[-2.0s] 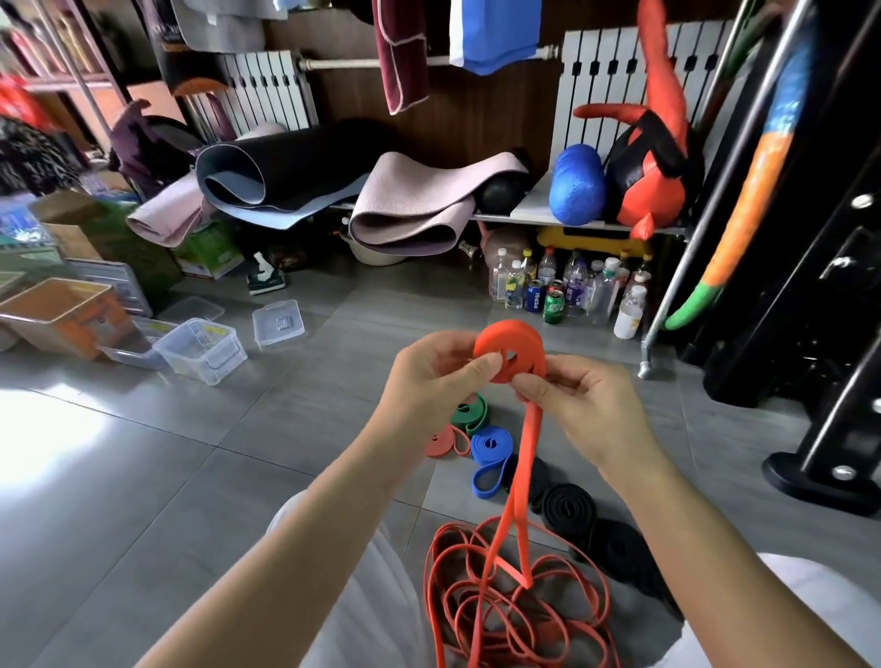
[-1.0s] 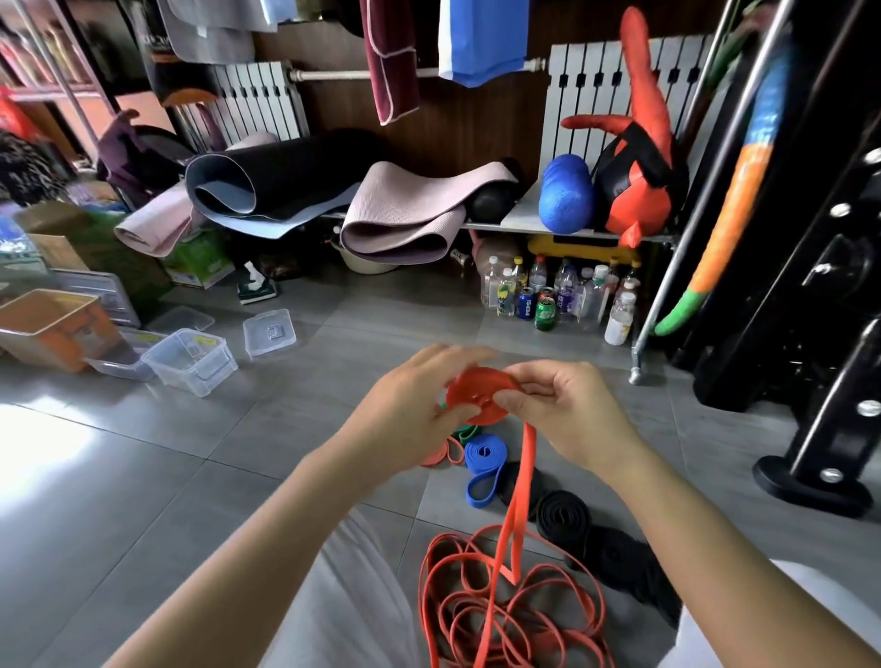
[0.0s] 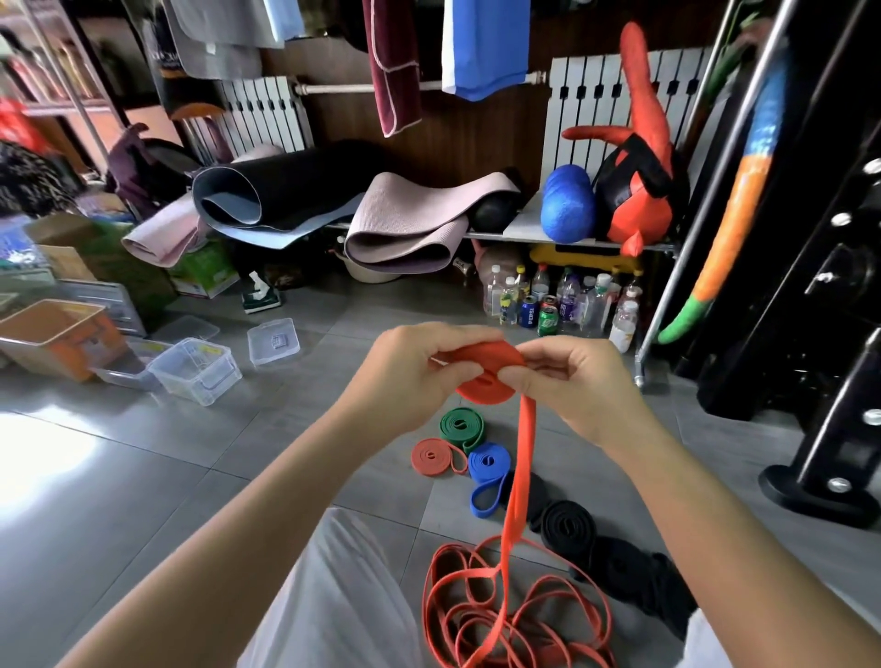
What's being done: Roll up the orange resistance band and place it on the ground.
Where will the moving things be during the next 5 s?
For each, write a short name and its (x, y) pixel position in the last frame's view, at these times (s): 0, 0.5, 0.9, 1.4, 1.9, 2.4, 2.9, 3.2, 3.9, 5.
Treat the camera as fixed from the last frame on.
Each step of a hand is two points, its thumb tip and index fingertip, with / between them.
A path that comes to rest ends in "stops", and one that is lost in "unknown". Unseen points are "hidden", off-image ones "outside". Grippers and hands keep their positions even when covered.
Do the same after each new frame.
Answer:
bright orange resistance band: (487, 372) (504, 355) (504, 290) (511, 286) (514, 243) (506, 308) (529, 316) (522, 271) (507, 314) (501, 330)
left hand: (474, 365)/(507, 326) (493, 353)/(485, 312) (488, 293)/(500, 232) (495, 276)/(493, 210) (487, 243)/(495, 187) (503, 276)/(526, 241) (528, 302)/(554, 242) (496, 259)/(510, 208) (502, 303)/(547, 256) (495, 314)/(521, 265)
right hand: (495, 378)/(496, 357) (518, 364)/(520, 339) (521, 293)/(525, 265) (530, 295)/(525, 267) (541, 265)/(541, 243) (526, 299)/(513, 278) (538, 298)/(525, 269) (552, 309)/(548, 283) (530, 320)/(530, 284) (534, 359)/(532, 328)

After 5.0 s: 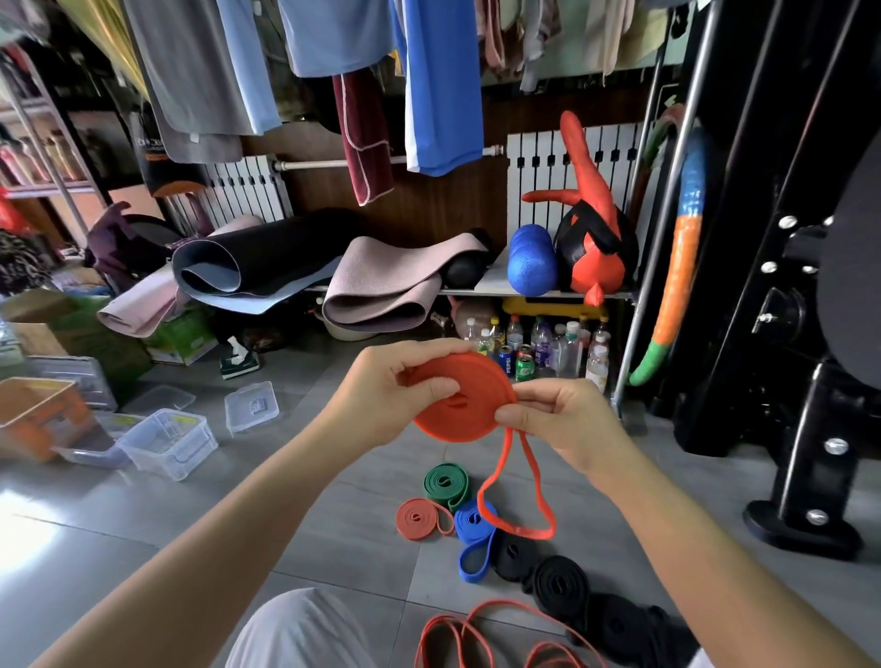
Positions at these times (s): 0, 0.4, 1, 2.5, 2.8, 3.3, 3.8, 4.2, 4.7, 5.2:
bright orange resistance band: (461, 397) (469, 433) (480, 417) (477, 424) (486, 394) (493, 438) (490, 394) (491, 393) (459, 372) (399, 404)
left hand: (455, 381)/(471, 339) (469, 415)/(509, 381) (457, 400)/(464, 360) (459, 411)/(498, 364) (460, 394)/(458, 338) (488, 419)/(532, 374) (460, 384)/(458, 331) (463, 388)/(449, 337) (436, 374)/(418, 332) (394, 420)/(389, 401)
right hand: (495, 420)/(491, 393) (491, 418)/(480, 401) (507, 406)/(500, 390) (504, 416)/(492, 380) (521, 404)/(517, 384) (518, 418)/(515, 396) (524, 405)/(526, 374) (547, 390)/(529, 366) (508, 392)/(506, 371) (427, 442)/(435, 442)

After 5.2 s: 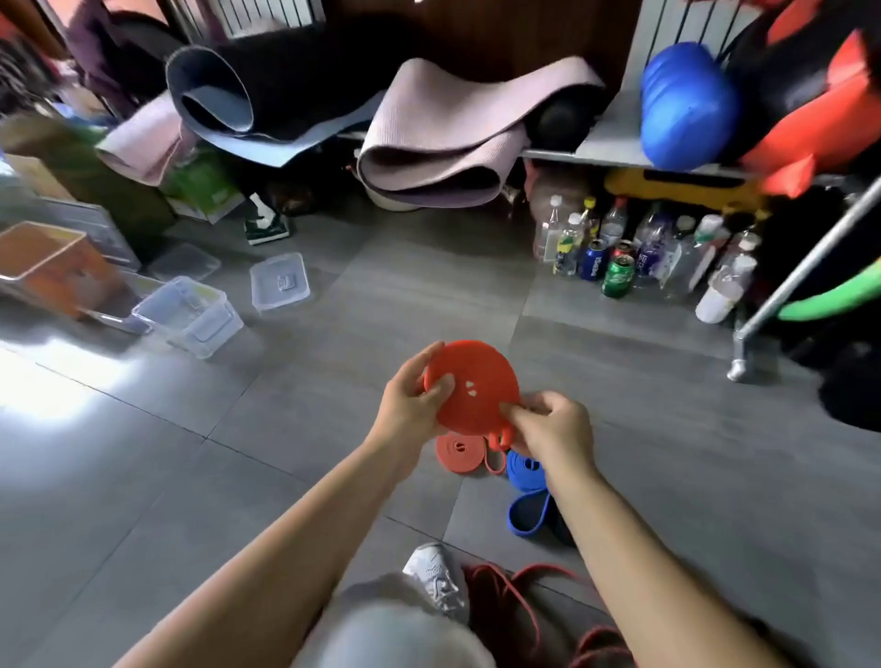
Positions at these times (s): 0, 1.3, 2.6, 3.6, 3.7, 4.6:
bright orange resistance band: (471, 387) (411, 406) (414, 434) stops
red-orange resistance band: hidden hidden (556, 638) hidden hidden (761, 523)
left hand: (451, 374)/(446, 342) (403, 430)/(385, 415) (538, 603)/(532, 597) outside/(875, 479) outside/(851, 615) (605, 346)/(738, 324)
right hand: (497, 406)/(510, 410) (442, 415)/(450, 418) (538, 620)/(545, 590) unknown

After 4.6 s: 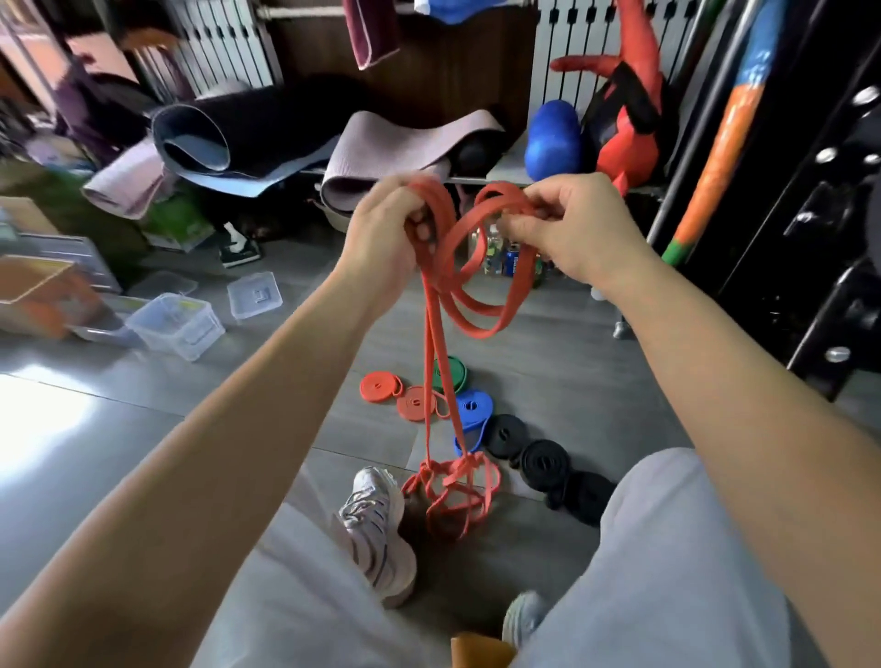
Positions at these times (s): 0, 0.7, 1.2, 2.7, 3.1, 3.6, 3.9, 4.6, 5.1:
red-orange resistance band: (465, 255) (438, 289) (502, 255) (503, 406) (511, 423) (482, 457) (424, 457) (422, 412) (398, 443)
red-orange resistance band: (454, 493) (454, 493) (440, 490) (394, 469) (387, 466) (371, 471) (370, 471) (373, 494) (379, 461)
left hand: (417, 207)/(439, 191) (428, 274)/(386, 226) (425, 406)/(431, 421) (383, 375)/(379, 404) (345, 345)/(339, 376) (364, 334)/(366, 338) (416, 344)/(419, 350) (390, 316)/(401, 311) (382, 353)/(396, 342)
right hand: (493, 219)/(499, 216) (425, 284)/(420, 272) (489, 236)/(489, 225) (508, 388)/(513, 346) (516, 413)/(518, 394) (491, 459)/(493, 433) (408, 491)/(411, 434) (435, 501)/(429, 475) (459, 441)/(461, 450)

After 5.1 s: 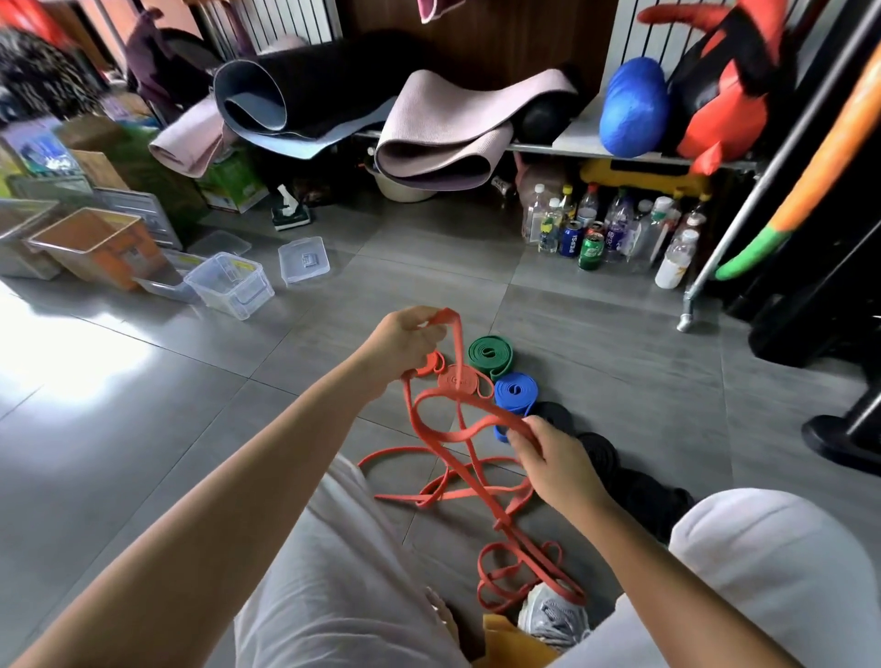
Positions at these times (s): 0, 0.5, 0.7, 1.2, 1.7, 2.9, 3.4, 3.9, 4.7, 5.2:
red-orange resistance band: (447, 427) (472, 418) (485, 429) (520, 322) (536, 369) (531, 395) (540, 372) (536, 360) (555, 322) (582, 139)
red-orange resistance band: (447, 461) (456, 497) stops
left hand: (437, 330)/(452, 320) (496, 340)/(500, 352) (478, 356)/(485, 358) (495, 286)/(511, 272) (528, 386)/(510, 373) (522, 393)/(523, 383) (537, 387)/(543, 372) (519, 368)/(531, 345) (536, 320)/(573, 290) (563, 146)/(595, 43)
right hand: (512, 431)/(513, 441) (467, 415)/(478, 394) (512, 376)/(514, 389) (499, 324)/(506, 305) (524, 363)/(512, 360) (525, 402)/(513, 388) (537, 392)/(538, 372) (536, 379)/(540, 353) (554, 332)/(554, 309) (582, 167)/(582, 132)

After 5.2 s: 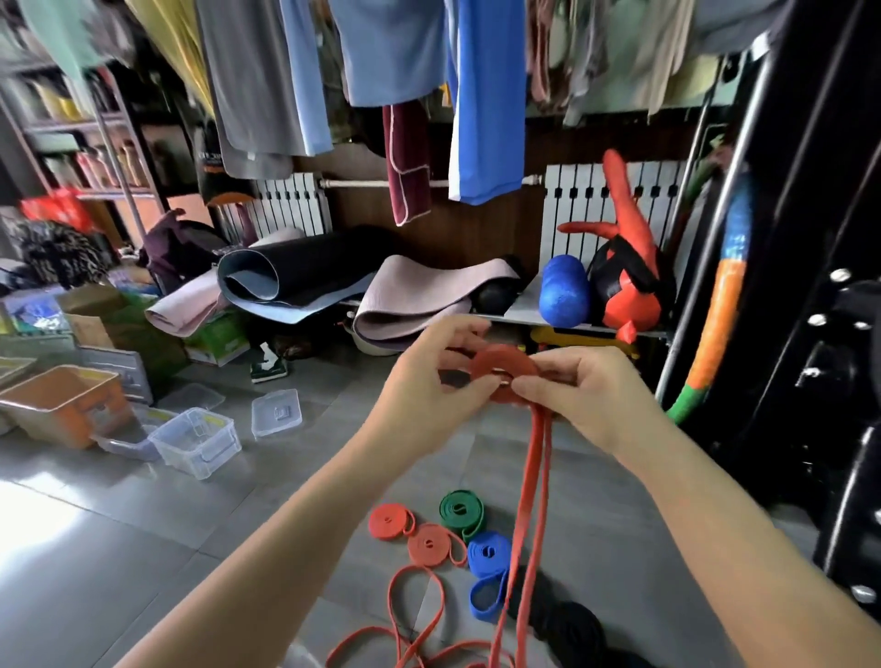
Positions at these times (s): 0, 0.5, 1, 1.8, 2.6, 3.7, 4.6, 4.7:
red-orange resistance band: (502, 373) (502, 291) (491, 319) (492, 416) (513, 436) (494, 377) (489, 372) (492, 361)
left hand: (491, 375)/(502, 325) (492, 296)/(493, 255) (488, 321)/(521, 274) (481, 419)/(493, 381) (511, 431)/(529, 400) (485, 370)/(502, 349) (478, 359)/(500, 331) (479, 349)/(492, 318)
right hand: (507, 387)/(502, 371) (514, 306)/(509, 296) (505, 317)/(498, 303) (501, 421)/(497, 406) (520, 439)/(515, 426) (506, 385)/(504, 362) (502, 370)/(501, 351) (508, 361)/(508, 345)

